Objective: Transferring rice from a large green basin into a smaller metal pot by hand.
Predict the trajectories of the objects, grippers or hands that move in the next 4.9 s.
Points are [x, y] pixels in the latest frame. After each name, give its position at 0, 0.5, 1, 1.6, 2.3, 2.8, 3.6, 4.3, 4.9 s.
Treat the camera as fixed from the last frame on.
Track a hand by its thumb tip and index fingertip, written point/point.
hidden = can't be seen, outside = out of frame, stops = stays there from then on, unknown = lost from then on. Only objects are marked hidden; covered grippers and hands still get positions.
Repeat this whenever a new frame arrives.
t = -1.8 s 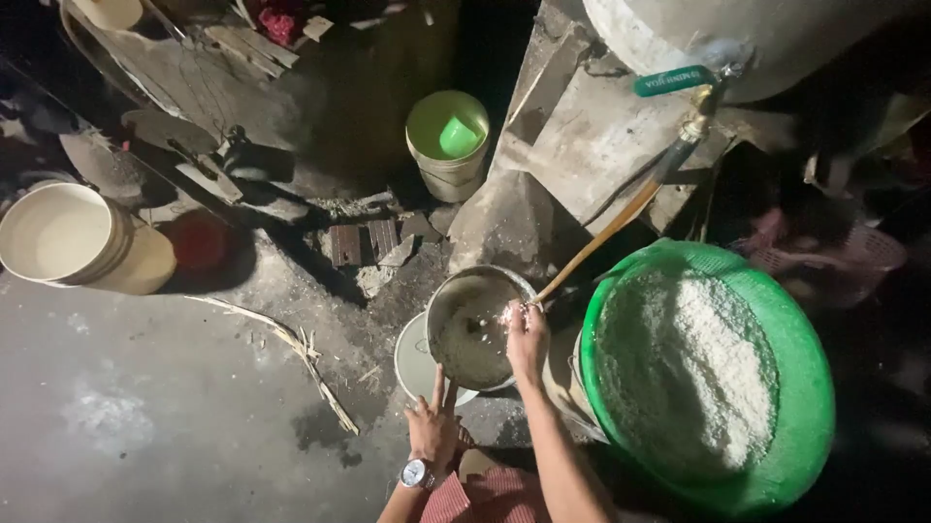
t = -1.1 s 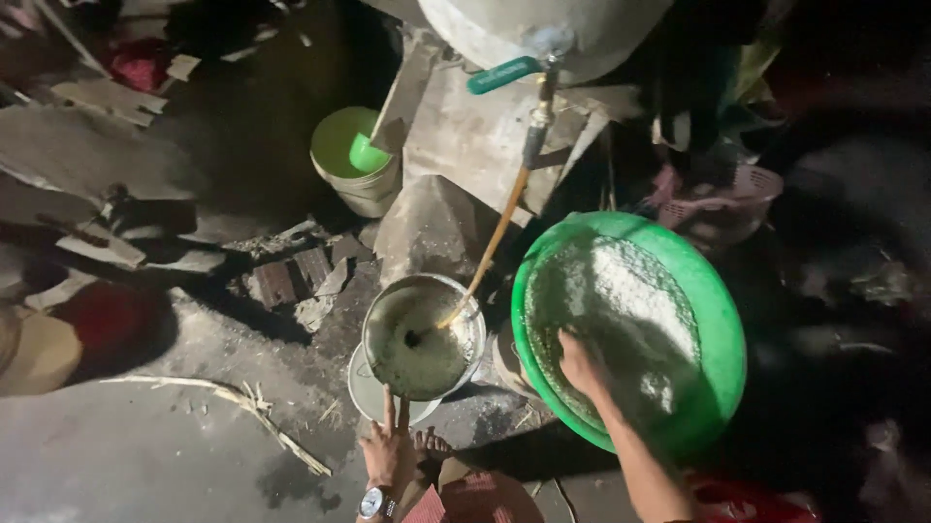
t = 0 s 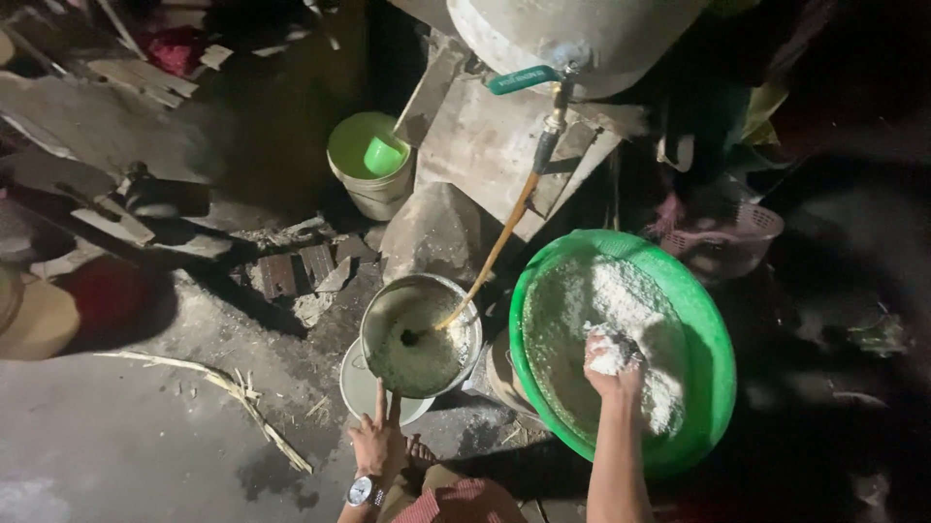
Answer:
handful of white rice: [611, 353] [529, 326] [451, 341] [450, 339] [453, 335] [451, 333] [441, 335] hidden hidden
left hand: [392, 432]/[400, 388] [392, 428]/[399, 388] [393, 427]/[398, 388] [396, 427]/[399, 388] [411, 437]/[414, 406] [425, 443]/[414, 407] [397, 433]/[401, 390] [413, 434]/[392, 389] [388, 432]/[395, 387]
right hand: [625, 334]/[616, 333] [542, 308]/[522, 304] [453, 319]/[441, 320] [445, 318]/[435, 320] [445, 321]/[444, 321] [448, 329]/[453, 325] [439, 319]/[448, 328] [421, 338]/[422, 328] [577, 358]/[575, 368]

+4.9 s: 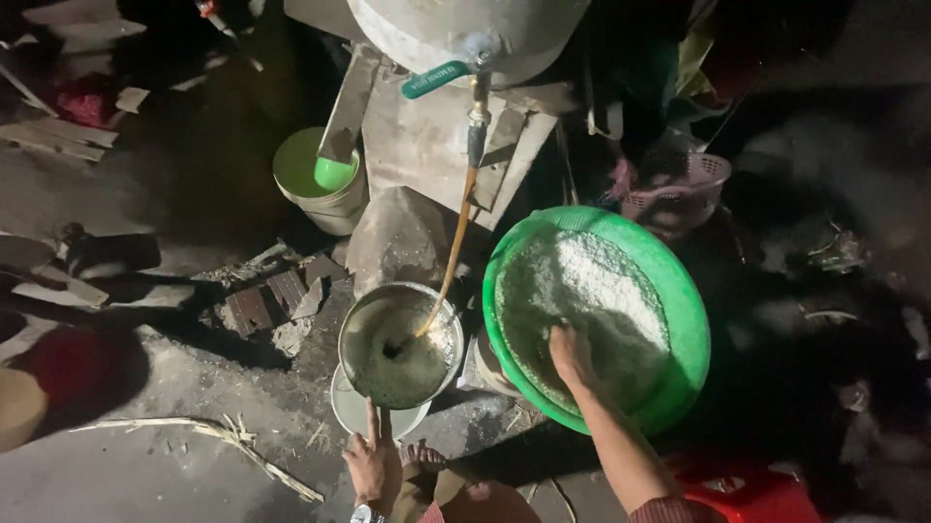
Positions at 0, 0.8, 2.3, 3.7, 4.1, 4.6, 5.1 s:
handful of white rice: hidden [568, 327] [431, 343] [403, 346] hidden hidden hidden
left hand: [386, 448]/[385, 403] [387, 447]/[384, 404] [385, 448]/[387, 404] [406, 452]/[383, 405] [396, 452]/[383, 409] [390, 450]/[384, 405] [387, 452]/[385, 404]
right hand: [558, 336]/[558, 346] [585, 309]/[571, 296] [430, 321]/[418, 330] [398, 351]/[397, 344] [519, 282]/[501, 291] [547, 308]/[543, 272] [539, 345]/[545, 325]

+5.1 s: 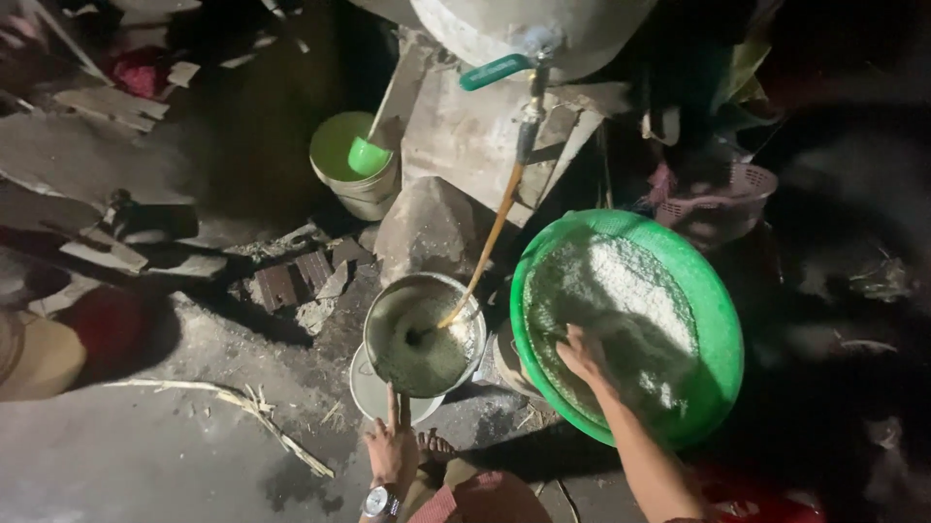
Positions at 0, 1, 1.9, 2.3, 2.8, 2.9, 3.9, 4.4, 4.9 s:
handful of white rice: hidden [536, 322] [454, 338] [452, 337] [449, 334] [449, 333] [454, 318] [443, 336] [434, 351]
right hand: [562, 346]/[569, 327] [545, 304]/[547, 306] [453, 313]/[438, 322] [452, 315]/[438, 322] [436, 326]/[483, 318] [441, 317]/[487, 317] [441, 313]/[451, 316] [432, 349]/[432, 342] [415, 375]/[423, 363]

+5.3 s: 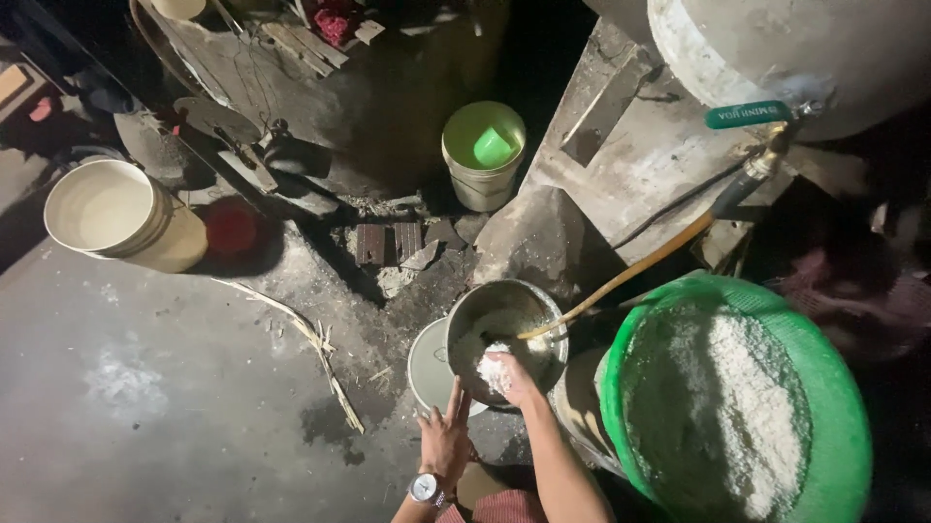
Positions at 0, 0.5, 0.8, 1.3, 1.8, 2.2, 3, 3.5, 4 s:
handful of white rice: [496, 369] [532, 367] [539, 355] [549, 345] [541, 342] [529, 347] hidden hidden [663, 422]
right hand: [486, 356]/[484, 364] [532, 351]/[521, 347] [541, 344]/[526, 341] [540, 341]/[588, 344] [546, 327]/[565, 334] [534, 333]/[538, 334] [720, 354]/[711, 355] [703, 338]/[701, 335] [676, 387]/[670, 395]

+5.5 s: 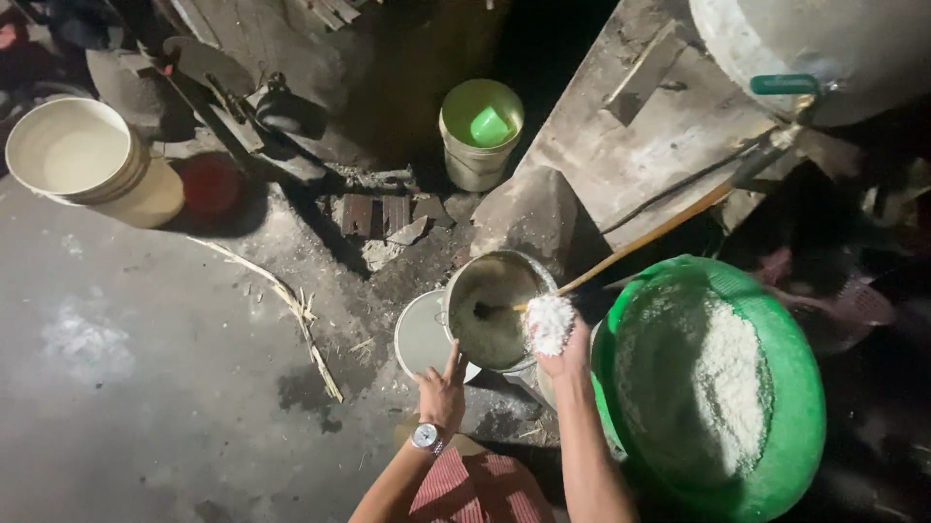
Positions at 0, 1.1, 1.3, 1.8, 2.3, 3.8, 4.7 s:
right hand: [562, 305]/[553, 298] [545, 294]/[528, 292] [541, 298]/[526, 298] [529, 298]/[521, 300] [540, 305]/[524, 306] [538, 301]/[549, 311] [503, 333]/[501, 320]

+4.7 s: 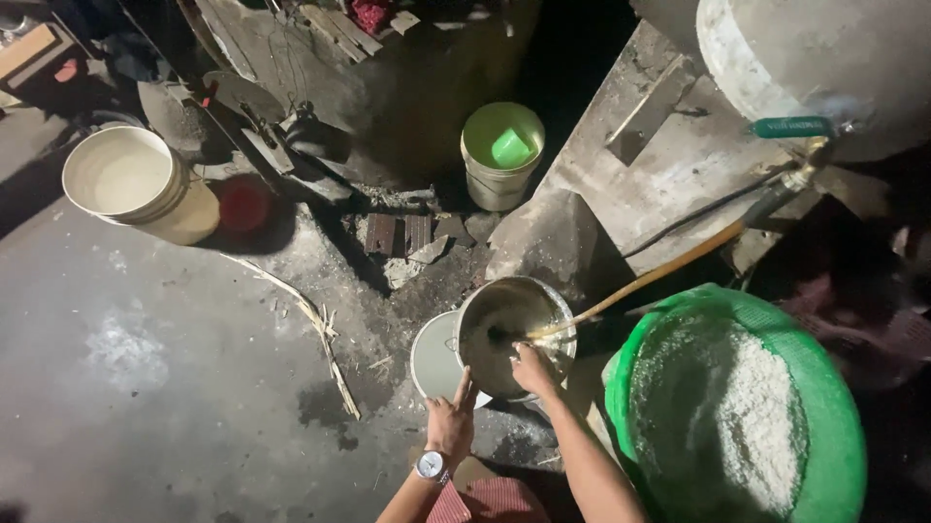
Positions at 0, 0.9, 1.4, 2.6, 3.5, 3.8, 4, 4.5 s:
handful of white rice: hidden [497, 362] [539, 357] [550, 341] [535, 330] hidden hidden hidden
right hand: [514, 358]/[512, 344] [492, 350]/[484, 348] [534, 350]/[534, 348] [551, 337]/[571, 346] [527, 325]/[527, 322] [532, 343]/[530, 331] [661, 352]/[658, 348] [664, 446]/[677, 428]

